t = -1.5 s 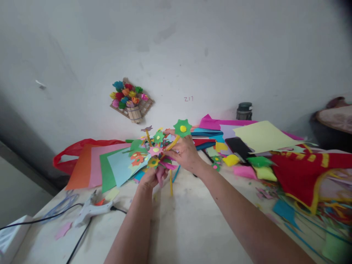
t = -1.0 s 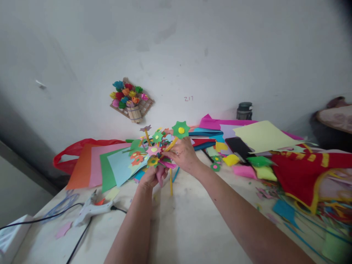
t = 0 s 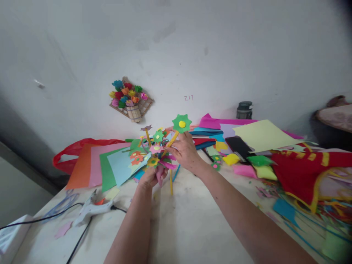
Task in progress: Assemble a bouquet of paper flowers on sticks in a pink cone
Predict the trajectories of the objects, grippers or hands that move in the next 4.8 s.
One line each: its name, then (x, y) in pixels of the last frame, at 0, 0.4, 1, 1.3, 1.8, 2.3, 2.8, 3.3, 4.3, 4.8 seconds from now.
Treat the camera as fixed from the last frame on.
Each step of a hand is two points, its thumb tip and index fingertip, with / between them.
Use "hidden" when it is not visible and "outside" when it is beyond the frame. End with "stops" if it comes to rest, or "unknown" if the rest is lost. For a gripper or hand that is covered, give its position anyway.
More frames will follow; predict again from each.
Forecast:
green paper flower on yellow stick: (175, 136) (174, 136) (172, 137) (172, 138) (169, 141) (166, 140) (165, 143) (165, 143) (168, 143) hidden
left hand: (154, 169)/(164, 169) (155, 169)/(164, 170) (156, 168)/(164, 169) (156, 168)/(165, 170) (157, 168)/(166, 168) (157, 169)/(166, 168) (158, 168)/(166, 168) (158, 168)/(166, 168) (163, 164)/(162, 161) (161, 164)/(158, 164)
right hand: (164, 147)/(166, 147) (162, 150)/(166, 149) (162, 150)/(164, 149) (162, 150)/(164, 149) (162, 152)/(163, 150) (162, 153)/(164, 151) (165, 153)/(165, 154) (164, 153)/(166, 154) (173, 150)/(169, 146) (180, 144)/(175, 138)

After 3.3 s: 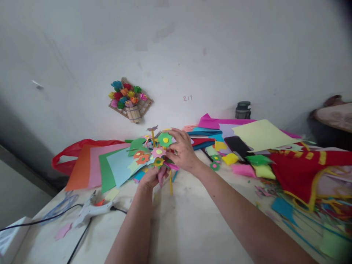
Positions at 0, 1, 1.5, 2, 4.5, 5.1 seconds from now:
paper flower bouquet in pink cone: (156, 155) (154, 151) (154, 151) hidden (150, 147) (153, 147)
pale yellow paper flower on blue stick: (176, 173) (176, 173) (176, 173) (176, 173) (178, 169) (178, 149)
left hand: (158, 168)/(166, 168) (162, 164)/(162, 162) (161, 165)/(158, 164) unknown
right hand: (164, 153)/(165, 155) (172, 151)/(169, 146) (180, 144)/(174, 139) (182, 138)/(182, 145) (181, 166)/(182, 166) (181, 153)/(183, 151)

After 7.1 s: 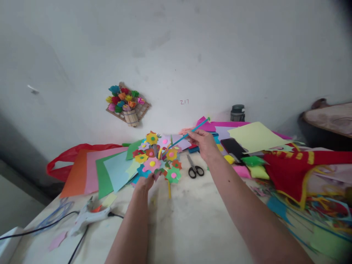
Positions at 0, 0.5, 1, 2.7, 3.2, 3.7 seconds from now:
pale yellow paper flower on blue stick: (188, 134) (185, 135) (181, 137) (178, 139) (177, 139) (180, 134)
right hand: (188, 131)/(191, 136) (181, 135)/(185, 139) (175, 139)/(179, 144) (166, 150)/(172, 154) (165, 152)/(171, 155) (169, 146)/(173, 150)

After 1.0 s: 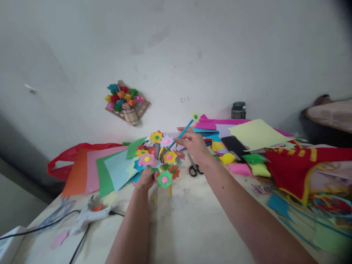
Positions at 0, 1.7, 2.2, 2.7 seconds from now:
right hand: (174, 137)/(179, 143) (166, 149)/(172, 152) (165, 150)/(171, 154) (168, 144)/(173, 148)

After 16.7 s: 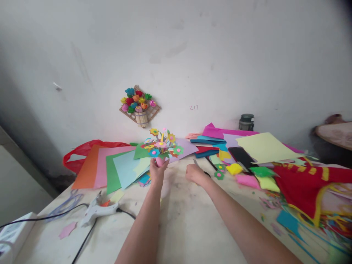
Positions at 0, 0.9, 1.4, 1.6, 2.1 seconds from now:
lilac paper flower on yellow stick: hidden (185, 156) (185, 153) (190, 146) (203, 137)
left hand: (169, 159)/(160, 159) (166, 157)/(160, 160) (170, 159)/(167, 164) unknown
right hand: (188, 178)/(185, 177) (182, 167)/(184, 165) (182, 159)/(184, 161) (187, 152)/(189, 156) (198, 142)/(201, 146)

